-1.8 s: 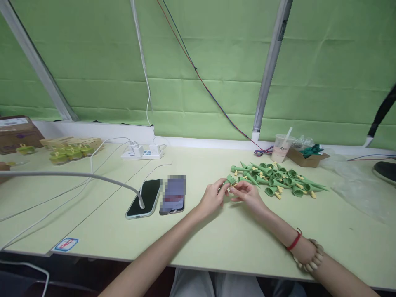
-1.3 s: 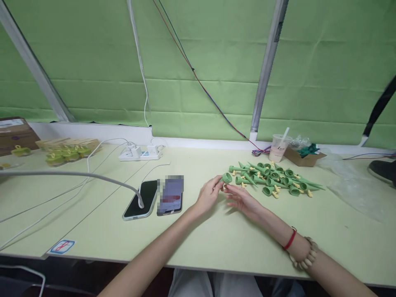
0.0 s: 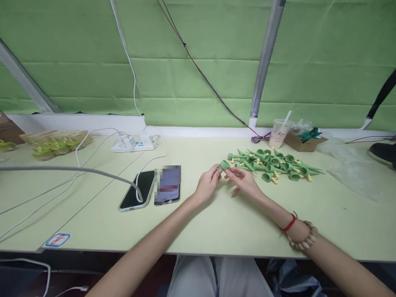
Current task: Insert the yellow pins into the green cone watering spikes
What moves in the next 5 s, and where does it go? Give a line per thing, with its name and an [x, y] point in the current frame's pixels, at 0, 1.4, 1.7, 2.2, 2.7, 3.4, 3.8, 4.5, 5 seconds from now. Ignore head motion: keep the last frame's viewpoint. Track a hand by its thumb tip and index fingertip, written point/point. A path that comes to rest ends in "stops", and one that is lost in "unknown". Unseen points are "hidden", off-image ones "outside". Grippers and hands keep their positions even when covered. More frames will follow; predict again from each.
right hand: [226, 172]/[224, 173] [226, 175]/[231, 178] [227, 172]/[225, 177] [228, 180]/[233, 183] [224, 181]/[222, 179] [226, 174]/[228, 174] [225, 175]/[221, 177] [227, 171]/[223, 172] [226, 178]/[226, 174]

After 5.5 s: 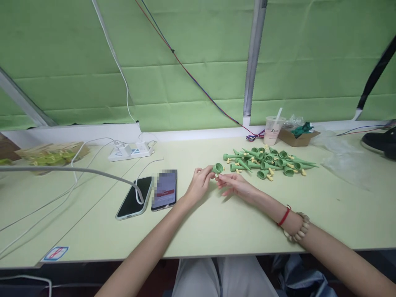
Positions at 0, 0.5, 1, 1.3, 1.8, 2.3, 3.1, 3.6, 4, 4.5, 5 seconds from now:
green cone watering spike: [217, 169] [217, 169] [217, 170] [213, 167] [216, 168] [217, 168] [217, 170] [202, 171] [202, 174] [203, 176] [199, 181]
yellow valve pin: [217, 177] [222, 177] [220, 176] [217, 174] [219, 176] [220, 175] [222, 175] stops
left hand: [211, 172]/[216, 173] [215, 173]/[217, 178] [214, 175]/[216, 174] [211, 172]/[212, 171] [213, 173]/[215, 171] [215, 173]/[215, 173] [214, 174]/[214, 171] [202, 174]/[201, 173] [201, 174]/[201, 170] [207, 173]/[210, 171] [215, 176]/[218, 173]
right hand: [219, 176]/[215, 181] [221, 177]/[222, 176] [219, 178]/[224, 181] [217, 176]/[218, 174] [218, 173]/[217, 177] [221, 176]/[224, 181] [220, 180]/[221, 179] [230, 176]/[227, 173] [243, 164]/[240, 158] [235, 172]/[230, 164] [239, 160]/[240, 159]

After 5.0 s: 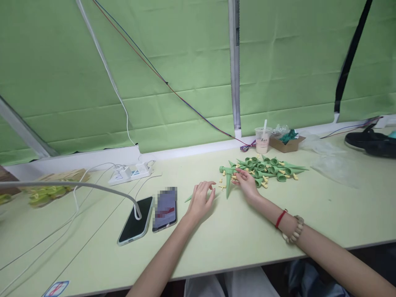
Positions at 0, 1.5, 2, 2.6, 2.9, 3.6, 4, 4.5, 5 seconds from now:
green cone watering spike: [228, 180] [235, 186] [238, 187] [240, 187] [240, 188] [201, 218] [206, 212] [203, 205] [205, 201]
yellow valve pin: hidden hidden hidden hidden hidden [202, 207] [209, 209] [207, 214] [207, 213]
left hand: [213, 190]/[216, 186] [202, 220]/[210, 223] [203, 219]/[211, 220] [204, 219]/[212, 223] [207, 215]/[211, 203] [197, 203]/[205, 209] [202, 205]/[208, 220] [205, 204]/[206, 211] [204, 201]/[207, 211]
right hand: [234, 171]/[235, 170] [237, 190]/[236, 182] [239, 191]/[238, 183] [244, 194]/[241, 184] [241, 193]/[240, 180] [204, 212]/[206, 199] [209, 203]/[212, 210] [208, 210]/[211, 210] [204, 209]/[211, 211]

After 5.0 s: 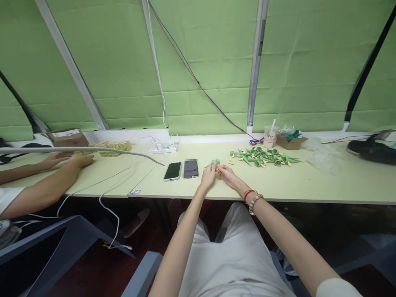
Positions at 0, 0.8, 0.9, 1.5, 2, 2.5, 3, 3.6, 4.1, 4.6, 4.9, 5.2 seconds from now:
green cone watering spike: [217, 163] [216, 164] [216, 165] [217, 164] [214, 164] [217, 164] [210, 165] [207, 163] [208, 164] [207, 167] [206, 164] [208, 163]
right hand: [216, 165]/[220, 170] [218, 163]/[222, 170] [219, 164]/[222, 171] [220, 165]/[222, 174] [218, 162]/[220, 171] [219, 165]/[218, 174] [215, 163]/[217, 173] [211, 164]/[212, 167] stops

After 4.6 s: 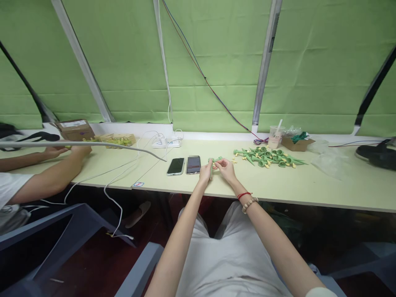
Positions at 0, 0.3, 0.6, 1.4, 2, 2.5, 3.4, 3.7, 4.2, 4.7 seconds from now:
right hand: [214, 162]/[217, 164] [216, 159]/[216, 161] [216, 158]/[217, 162] [218, 158]/[219, 162] [217, 159]/[218, 163] [215, 163]/[217, 164] [218, 161]/[222, 158] [215, 162]/[219, 159] [216, 160]/[217, 160] [215, 160]/[216, 160]

